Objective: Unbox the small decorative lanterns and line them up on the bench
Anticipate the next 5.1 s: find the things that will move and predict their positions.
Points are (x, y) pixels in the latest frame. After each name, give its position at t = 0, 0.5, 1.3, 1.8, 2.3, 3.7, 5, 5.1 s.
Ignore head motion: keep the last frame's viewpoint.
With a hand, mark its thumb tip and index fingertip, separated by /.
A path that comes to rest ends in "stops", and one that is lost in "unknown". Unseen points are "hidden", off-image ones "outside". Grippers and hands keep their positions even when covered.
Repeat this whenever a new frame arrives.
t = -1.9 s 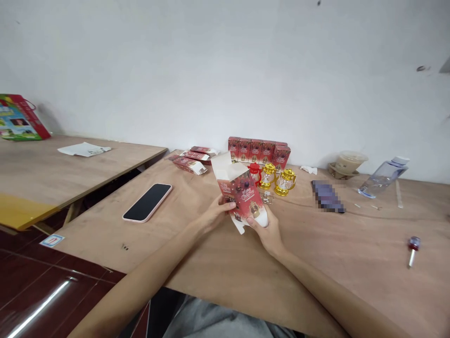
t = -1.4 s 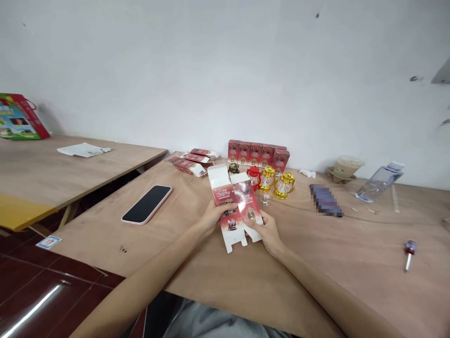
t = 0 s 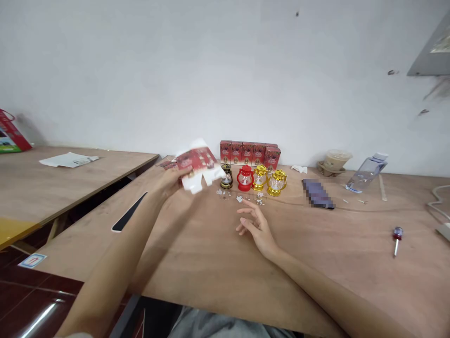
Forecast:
red printed cardboard lantern box: (199, 165) (199, 155) stops
small gold lantern: (277, 182) (277, 182) (282, 181) (245, 201) (242, 198) (236, 202) (235, 208) (237, 210)
left hand: (196, 167)/(195, 167) (205, 163)/(200, 158) (237, 201)/(233, 200) (247, 209)/(242, 204) (236, 200)/(232, 197) (225, 194)/(227, 200) (243, 215)/(242, 201) (244, 216)/(245, 203)
right hand: (242, 219)/(242, 202) (251, 214)/(252, 205) (279, 185)/(285, 172) (256, 206)/(260, 192) (262, 206)/(260, 208) (269, 198)/(268, 202) (263, 208)/(259, 208) (253, 214)/(251, 214)

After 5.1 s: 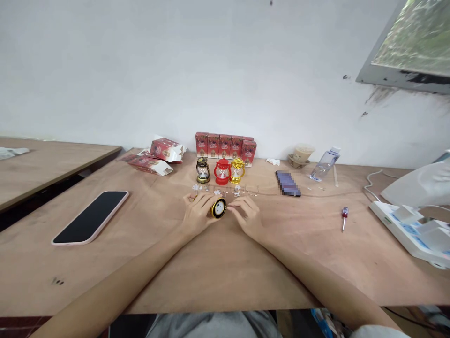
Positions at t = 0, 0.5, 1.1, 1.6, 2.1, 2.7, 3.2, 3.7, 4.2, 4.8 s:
right hand: (230, 208)/(227, 208) (227, 209)/(226, 212) (251, 190)/(251, 193) (249, 192)/(247, 192) (221, 215)/(221, 214) (222, 215)/(222, 205) (226, 217)/(223, 210) (226, 217)/(225, 212) (227, 216)/(224, 217) (227, 216)/(224, 217)

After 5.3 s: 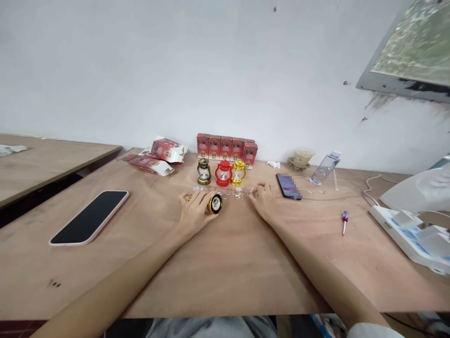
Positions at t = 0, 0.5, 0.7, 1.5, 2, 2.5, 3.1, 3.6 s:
small gold lantern: (210, 202) (213, 206) (216, 211) (218, 213) (219, 213) (218, 212) (218, 211) (217, 208)
left hand: (216, 207)/(216, 195) (221, 211)/(220, 198) (222, 213)/(223, 202) (226, 217)/(223, 203) (226, 217)/(222, 202) (225, 216)/(222, 202) (225, 212)/(225, 203) (223, 210)/(223, 200)
right hand: (253, 192)/(252, 194) (242, 199)/(241, 201) (227, 211)/(226, 209) (228, 216)/(224, 217) (228, 216)/(225, 217) (226, 213)/(225, 216) (228, 214)/(225, 214) (229, 211)/(227, 210)

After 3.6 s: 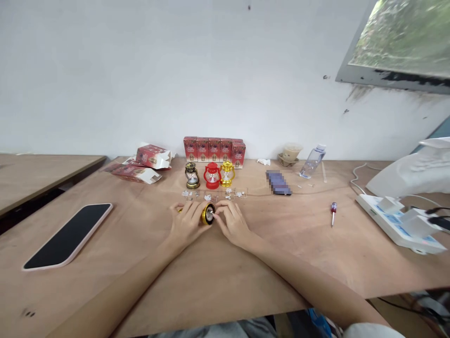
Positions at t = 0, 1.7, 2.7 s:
right hand: (217, 214)/(215, 214) outside (239, 190)/(236, 191)

